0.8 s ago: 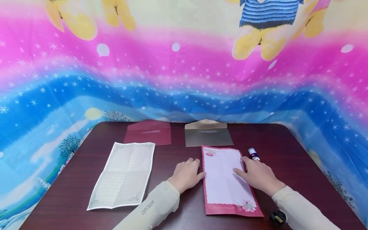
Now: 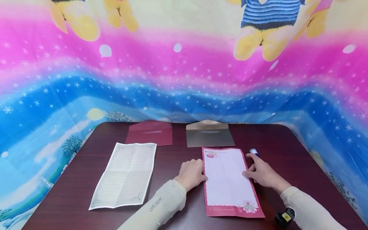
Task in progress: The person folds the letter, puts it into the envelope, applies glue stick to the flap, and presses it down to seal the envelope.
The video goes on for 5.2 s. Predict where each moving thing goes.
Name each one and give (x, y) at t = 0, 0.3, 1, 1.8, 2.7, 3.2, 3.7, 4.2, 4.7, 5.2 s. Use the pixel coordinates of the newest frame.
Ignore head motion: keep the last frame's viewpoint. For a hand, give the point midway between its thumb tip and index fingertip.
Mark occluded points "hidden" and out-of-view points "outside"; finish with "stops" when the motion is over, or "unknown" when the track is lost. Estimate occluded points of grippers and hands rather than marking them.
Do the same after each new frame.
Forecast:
pink-bordered letter paper: (228, 180) (229, 176) (227, 174) (226, 167) (218, 164) (210, 158) (207, 155) (207, 159) (210, 172) (211, 183)
left hand: (206, 177) (209, 178) (207, 166) (210, 165) (199, 159) (192, 154) (187, 153) (185, 155) (185, 158) (189, 169)
right hand: (247, 165) (247, 167) (244, 165) (246, 162) (236, 163) (228, 158) (228, 155) (226, 157) (228, 157) (223, 160)

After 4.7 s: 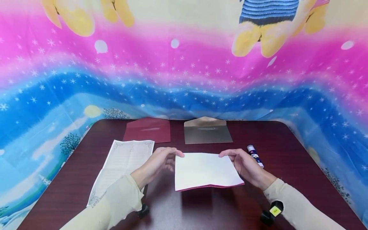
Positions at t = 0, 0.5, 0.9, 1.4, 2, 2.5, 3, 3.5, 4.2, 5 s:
pink-bordered letter paper: (207, 170) (208, 180) (209, 185) (199, 173) (197, 160) (197, 168) (199, 171) (199, 188) (197, 167) (202, 158)
left hand: (182, 155) (186, 167) (197, 170) (191, 165) (182, 150) (184, 160) (185, 167) (194, 180) (189, 169) (191, 159)
right hand: (225, 154) (220, 158) (213, 158) (218, 149) (215, 161) (213, 158) (214, 159) (205, 165) (208, 156) (210, 161)

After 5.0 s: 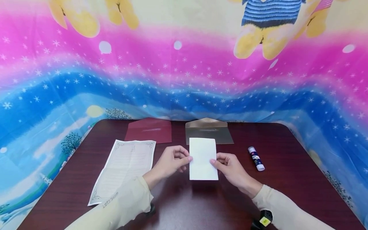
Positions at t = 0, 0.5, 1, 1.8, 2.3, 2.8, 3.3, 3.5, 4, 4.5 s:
pink-bordered letter paper: (203, 159) (211, 156) (213, 155) (212, 154) (213, 154) (213, 154) (215, 153) (216, 153) stops
gold envelope: (208, 131) (208, 131) (208, 131) (208, 131) (205, 132) (204, 133) (200, 135) (201, 134) (201, 132) (198, 131)
left hand: (192, 160) (189, 144) (188, 139) (190, 141) (187, 143) (190, 146) (187, 140) (189, 138) stops
right hand: (211, 162) (220, 158) (221, 157) (221, 157) (222, 157) (222, 157) (224, 156) (225, 156) stops

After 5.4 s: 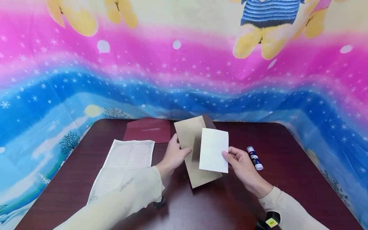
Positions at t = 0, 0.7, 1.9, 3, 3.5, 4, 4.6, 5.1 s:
pink-bordered letter paper: (214, 150) (216, 150) (216, 155) (212, 158) (212, 166) hidden hidden hidden
gold envelope: (195, 151) (195, 154) (195, 157) (198, 160) (200, 161) (201, 161) (203, 162) (202, 158)
left hand: (190, 141) (186, 143) (187, 147) (191, 151) (192, 151) (193, 151) (196, 157) (195, 157)
right hand: (222, 153) (225, 152) (223, 155) (213, 159) (207, 159) (207, 159) (208, 157) (207, 155)

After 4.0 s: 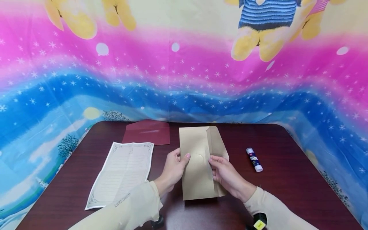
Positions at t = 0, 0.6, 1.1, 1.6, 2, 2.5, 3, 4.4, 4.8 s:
gold envelope: (200, 163) (202, 163) (201, 160) (199, 158) (196, 156) (189, 148) (189, 144) (199, 156) (199, 159)
left hand: (192, 153) (195, 159) (194, 159) (193, 159) (190, 158) (185, 154) (186, 151) (174, 159) (174, 163)
right hand: (207, 161) (207, 159) (206, 157) (208, 155) (207, 155) (218, 154) (213, 158) (225, 163) (226, 168)

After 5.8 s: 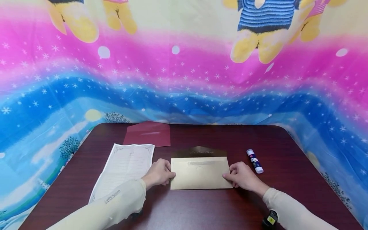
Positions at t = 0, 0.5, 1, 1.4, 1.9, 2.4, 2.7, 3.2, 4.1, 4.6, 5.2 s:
glue stick: (255, 161) (255, 161) (255, 161) (255, 161) (255, 161) (255, 161) (254, 159) (254, 160) (244, 159) (229, 166) (213, 178)
left hand: (175, 175) (175, 176) (175, 177) (176, 173) (184, 167) (190, 173) (193, 178) (200, 183) (199, 177) (202, 171) (209, 174)
right hand: (227, 178) (228, 179) (228, 179) (229, 174) (240, 163) (253, 158) (257, 161) (259, 167) (250, 162) (234, 169) (214, 182)

